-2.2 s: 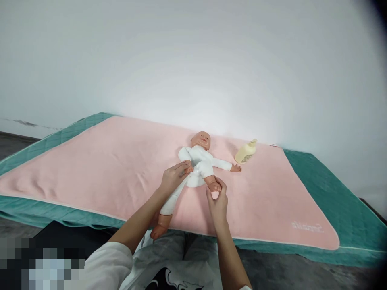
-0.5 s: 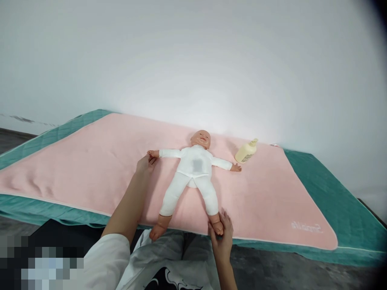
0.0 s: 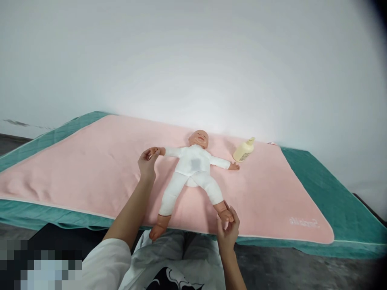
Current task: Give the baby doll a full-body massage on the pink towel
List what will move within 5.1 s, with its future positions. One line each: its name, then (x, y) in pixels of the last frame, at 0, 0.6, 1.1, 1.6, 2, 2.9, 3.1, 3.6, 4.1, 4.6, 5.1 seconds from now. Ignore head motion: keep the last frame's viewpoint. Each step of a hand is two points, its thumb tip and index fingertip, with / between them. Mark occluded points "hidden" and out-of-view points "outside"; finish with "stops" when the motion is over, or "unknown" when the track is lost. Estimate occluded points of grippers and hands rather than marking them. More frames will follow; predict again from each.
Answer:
left hand: (159, 151)/(155, 150) (186, 173)/(186, 164) (188, 175)/(191, 169) (185, 170)/(184, 160) (168, 149)/(167, 144) unknown
right hand: (218, 217)/(228, 207) (210, 189)/(219, 177) (204, 185)/(212, 173) (206, 192)/(214, 182) (215, 216)/(222, 207) (209, 222)/(217, 210) (212, 222)/(220, 211) (217, 207)/(225, 198) (210, 185)/(218, 176) (208, 182)/(215, 174) (217, 200)/(225, 191)

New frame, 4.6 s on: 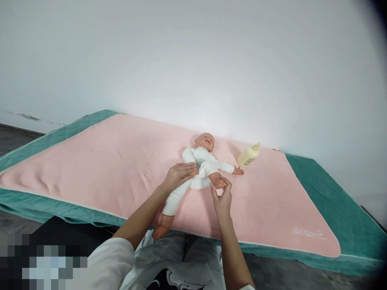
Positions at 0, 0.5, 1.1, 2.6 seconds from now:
left hand: (194, 177)/(197, 170) (188, 173)/(186, 163) (157, 146)/(157, 146) (166, 153)/(163, 148)
right hand: (213, 185)/(220, 177) (221, 204)/(229, 195) (215, 229)/(221, 216) (212, 234)/(218, 220)

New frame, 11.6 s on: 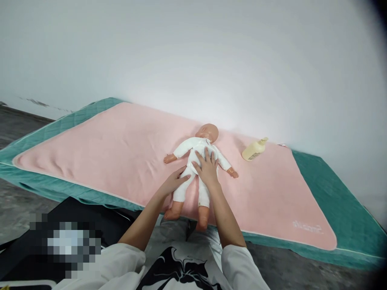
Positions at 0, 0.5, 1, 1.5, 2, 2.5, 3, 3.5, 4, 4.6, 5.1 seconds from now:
left hand: (191, 174)/(192, 165) (191, 172)/(187, 163) (198, 175)/(198, 165) (200, 174)/(202, 168) (201, 171)/(202, 165) (200, 171)/(203, 162) (200, 171)/(203, 163) (202, 168)/(205, 157) (201, 168)/(204, 158) (203, 160)/(206, 151) (203, 161)/(205, 153)
right hand: (192, 162)/(196, 151) (196, 162)/(198, 152) (209, 175)/(205, 169) (207, 174)/(203, 169) (207, 173)/(203, 166) (205, 173)/(203, 164) (205, 172)/(203, 164) (205, 166)/(205, 157) (205, 166)/(203, 158) (206, 158)/(206, 150) (206, 161)/(205, 152)

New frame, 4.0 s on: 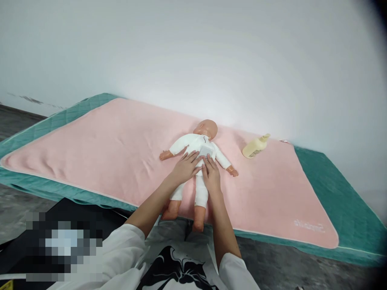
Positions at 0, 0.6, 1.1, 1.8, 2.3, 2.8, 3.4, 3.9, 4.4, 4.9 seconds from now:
left hand: (200, 167)/(203, 157) (201, 159)/(205, 149) (202, 160)/(204, 151) (203, 153)/(205, 145) (203, 154)/(204, 146) (203, 150)/(204, 142) (202, 151)/(204, 143) (203, 147)/(205, 140) (203, 148)/(204, 141) (202, 152)/(206, 146)
right hand: (203, 165)/(202, 157) (205, 157)/(204, 148) (205, 159)/(203, 150) (206, 155)/(204, 145) (206, 155)/(202, 146) (206, 151)/(203, 142) (205, 151)/(202, 144) (206, 148)/(205, 140) (205, 148)/(203, 141) (209, 153)/(210, 144)

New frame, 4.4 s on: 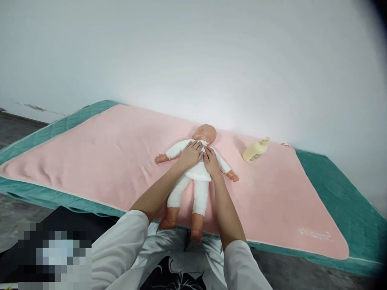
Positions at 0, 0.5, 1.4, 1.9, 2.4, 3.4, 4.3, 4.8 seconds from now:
left hand: (202, 153)/(204, 145) (202, 157)/(205, 151) (195, 175)/(200, 171) (195, 174)/(200, 169) (195, 172)/(200, 167) (198, 170)/(201, 163) (200, 166)/(203, 158) (200, 163)/(204, 155)
right hand: (204, 153)/(203, 146) (209, 158)/(209, 149) (202, 180)/(198, 171) (202, 177)/(199, 167) (201, 175)/(198, 167) (202, 171)/(199, 162) (202, 165)/(201, 156) (205, 159)/(203, 151)

